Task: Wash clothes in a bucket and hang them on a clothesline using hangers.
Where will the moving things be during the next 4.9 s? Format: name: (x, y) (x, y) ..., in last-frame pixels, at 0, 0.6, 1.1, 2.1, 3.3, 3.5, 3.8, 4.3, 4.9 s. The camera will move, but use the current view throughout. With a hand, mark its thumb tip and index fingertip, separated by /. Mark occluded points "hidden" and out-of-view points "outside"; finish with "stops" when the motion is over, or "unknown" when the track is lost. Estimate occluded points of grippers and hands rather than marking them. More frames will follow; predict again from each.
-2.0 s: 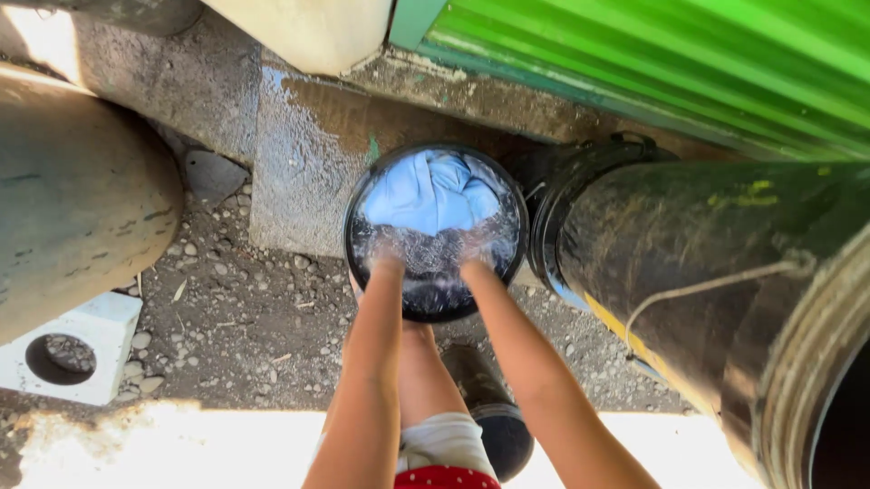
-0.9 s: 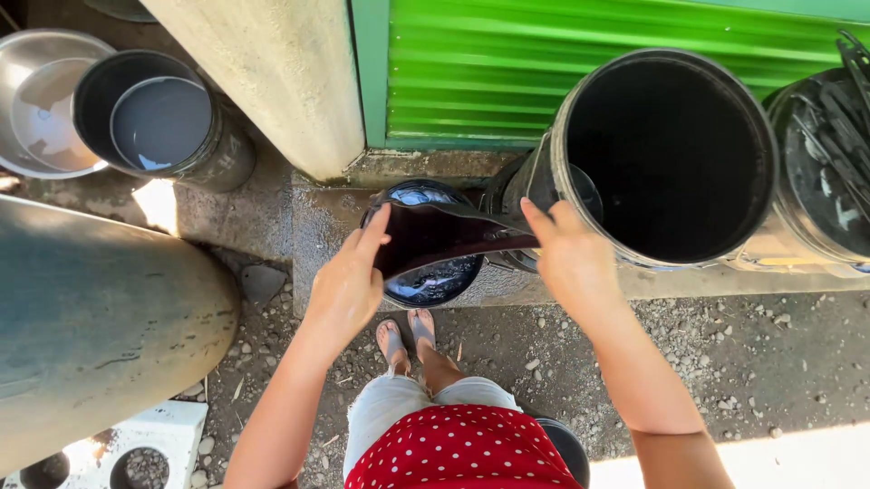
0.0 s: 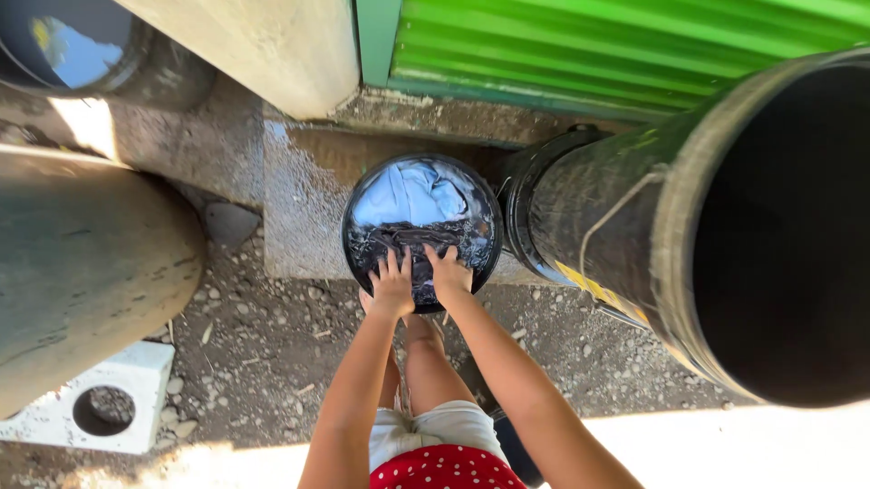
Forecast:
dark gray garment: (419, 258) (422, 261) (419, 266) (420, 248) (439, 242) (449, 238) (417, 245) (437, 264) (429, 250)
left hand: (403, 295)/(404, 249) (400, 259)/(402, 245) (351, 285)/(357, 222) (408, 274)/(407, 226) (399, 253)/(406, 228) (417, 253)/(438, 230) (412, 243)/(414, 234) (425, 228)/(439, 236) (410, 237)/(420, 240)
right hand: (443, 272)/(428, 246) (444, 254)/(438, 242) (504, 277)/(497, 245) (437, 261)/(435, 232) (472, 239)/(464, 228) (460, 255)/(460, 221) (423, 251)/(424, 236) (456, 274)/(449, 269) (436, 247)/(439, 243)

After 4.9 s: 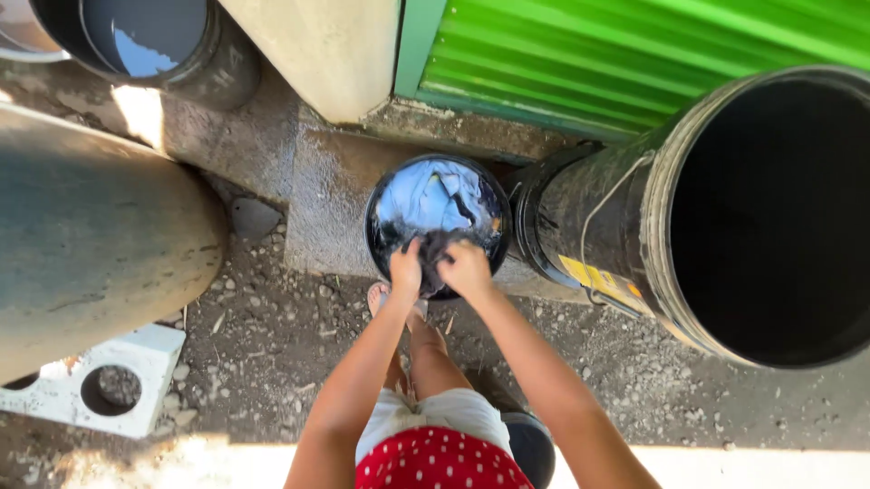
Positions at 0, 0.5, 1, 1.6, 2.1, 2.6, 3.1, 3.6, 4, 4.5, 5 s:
dark gray garment: (435, 255) (436, 246) (438, 237) (441, 251) (441, 253) (440, 238) (452, 231) (441, 272) (453, 261) (438, 247) (428, 248)
left hand: (417, 241)/(426, 245) (431, 249)/(420, 230) (423, 221)/(421, 222) (432, 221)/(434, 225) (426, 228)/(433, 234) (435, 251)/(428, 212) (434, 224)/(431, 220) (439, 247)/(449, 244) (448, 251)/(449, 261) (432, 270)/(416, 228) (415, 250)/(414, 246)
right hand: (442, 253)/(445, 249) (454, 249)/(453, 237) (453, 250)/(462, 245) (418, 280)/(421, 277) (448, 238)/(450, 230) (449, 258)/(453, 231) (462, 240)/(468, 219) (441, 298)/(454, 270) (455, 247)/(462, 245) (458, 248)/(474, 236) (445, 250)/(448, 241)

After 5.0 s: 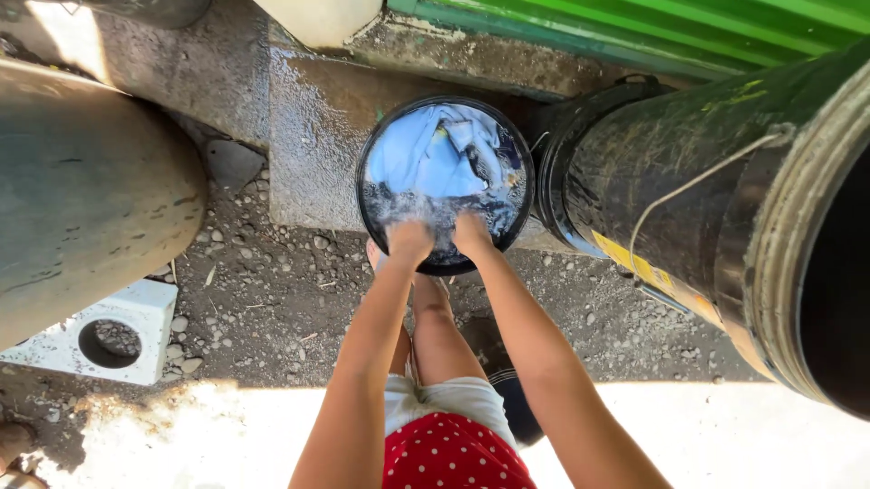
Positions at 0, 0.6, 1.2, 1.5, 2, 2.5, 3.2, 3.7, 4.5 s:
dark gray garment: (440, 231) (442, 277) (466, 263) (449, 242) (445, 248) (436, 279) (445, 244) (442, 249) (503, 301)
left hand: (427, 234)/(425, 228) (438, 237)/(441, 217) (450, 235)/(461, 239) (412, 222)/(399, 219) (438, 230)/(421, 225) (459, 228)/(465, 230) (414, 225)/(416, 232) (429, 261)/(413, 223) (447, 290)/(454, 261)
right hand: (459, 232)/(462, 222) (431, 327)/(444, 302) (475, 251)/(481, 248) (484, 230)/(496, 221) (467, 248)/(463, 225) (394, 324)/(412, 306) (469, 224)/(482, 223) (473, 255)/(463, 236) (564, 400)/(563, 385)

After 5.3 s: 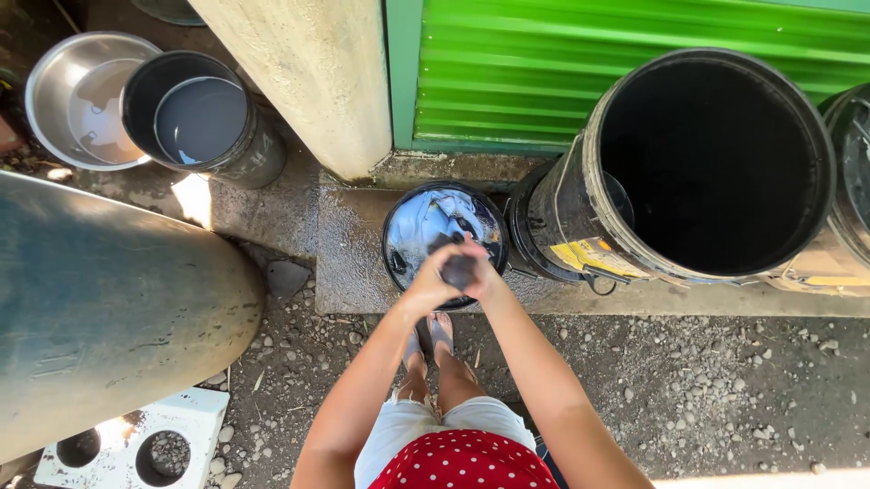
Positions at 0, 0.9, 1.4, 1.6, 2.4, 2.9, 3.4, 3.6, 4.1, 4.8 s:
dark gray garment: (457, 265) (429, 269) (454, 269) (443, 266) (464, 283) (450, 284) (448, 283) (425, 282) (468, 270) (457, 279)
left hand: (470, 294)/(472, 254) (386, 234)/(399, 202) (432, 228)/(435, 244) (433, 238)/(431, 252) (498, 255)/(523, 234) (461, 270)/(478, 261) (457, 270)/(464, 265) (441, 256)/(444, 252) (447, 215)/(462, 215) (472, 264)/(479, 250)
right hand: (471, 237)/(447, 248) (460, 255)/(432, 256) (478, 242)/(479, 247) (460, 246)/(467, 250) (441, 334)/(444, 337) (410, 320)/(404, 314) (416, 324)/(412, 317) (436, 318)/(432, 311) (488, 267)/(494, 258) (410, 307)/(406, 297)

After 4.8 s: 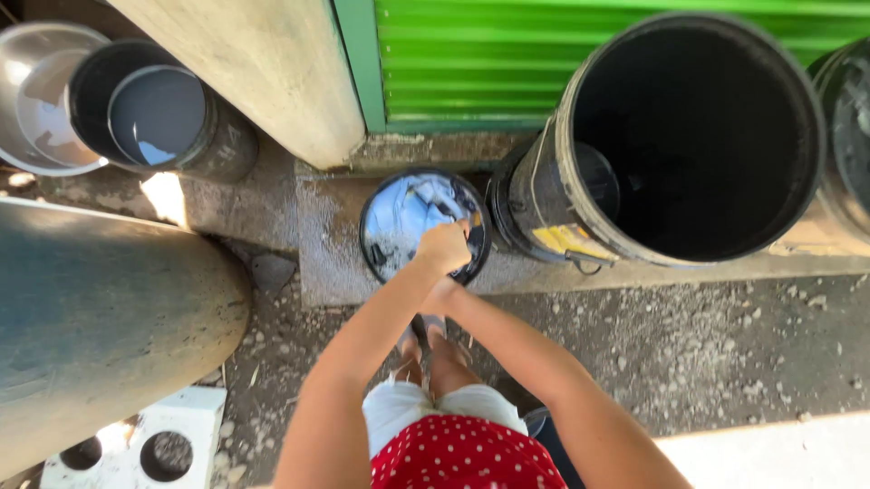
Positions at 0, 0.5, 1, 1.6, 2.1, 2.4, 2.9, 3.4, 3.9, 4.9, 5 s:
dark gray garment: (446, 265) (450, 258) (453, 238) (454, 287) (433, 242) (436, 250) (455, 248) (440, 282) (442, 254) (421, 257) (398, 261)
left hand: (459, 249)/(466, 234) (464, 242)/(468, 230) (419, 209)/(426, 204) (491, 266)/(509, 271) (459, 223)/(463, 223) (455, 228)/(461, 214) (434, 226)/(443, 215) (477, 251)/(508, 232) (461, 228)/(472, 230) (441, 229)/(451, 221) (388, 218)/(397, 202)
right hand: (400, 298)/(395, 287) (414, 293)/(406, 279) (457, 238)/(477, 210) (429, 346)/(430, 332) (397, 267)/(397, 254) (403, 278)/(397, 265) (474, 223)/(486, 218) (414, 361)/(413, 348) (401, 282)/(395, 274) (437, 320)/(418, 313) (426, 300)/(410, 274)

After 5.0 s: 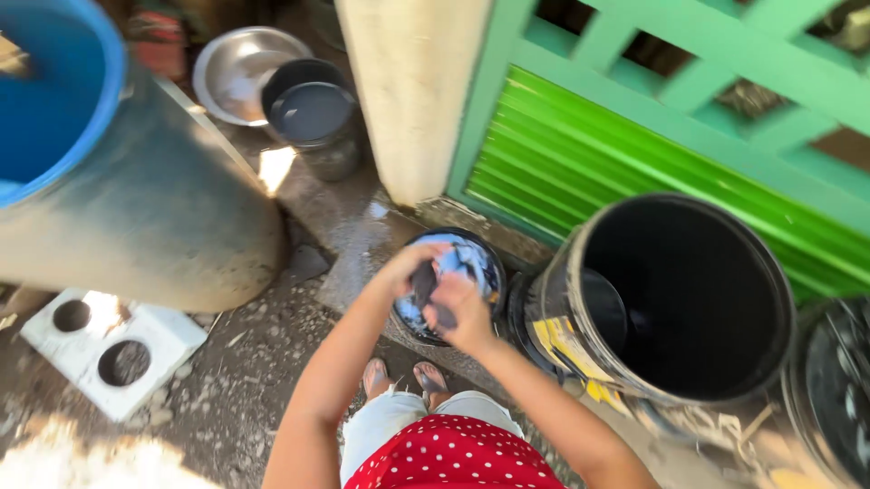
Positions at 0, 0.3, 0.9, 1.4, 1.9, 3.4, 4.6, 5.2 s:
dark gray garment: (430, 288) (372, 285) (194, 366) (178, 336) (228, 354) (253, 373) (129, 485) (237, 358)
left hand: (439, 256)/(450, 250) (346, 270)/(355, 247) (123, 355)/(141, 332) (67, 422)/(32, 398) outside (160, 406)/(165, 381) outside (101, 427)/(71, 376)
right hand: (436, 325)/(436, 297) (411, 243)/(409, 244) (219, 330)/(216, 325) (203, 208)/(204, 203) (335, 114)/(336, 108) (256, 293)/(257, 292) (191, 254)/(166, 257) (280, 205)/(273, 206)

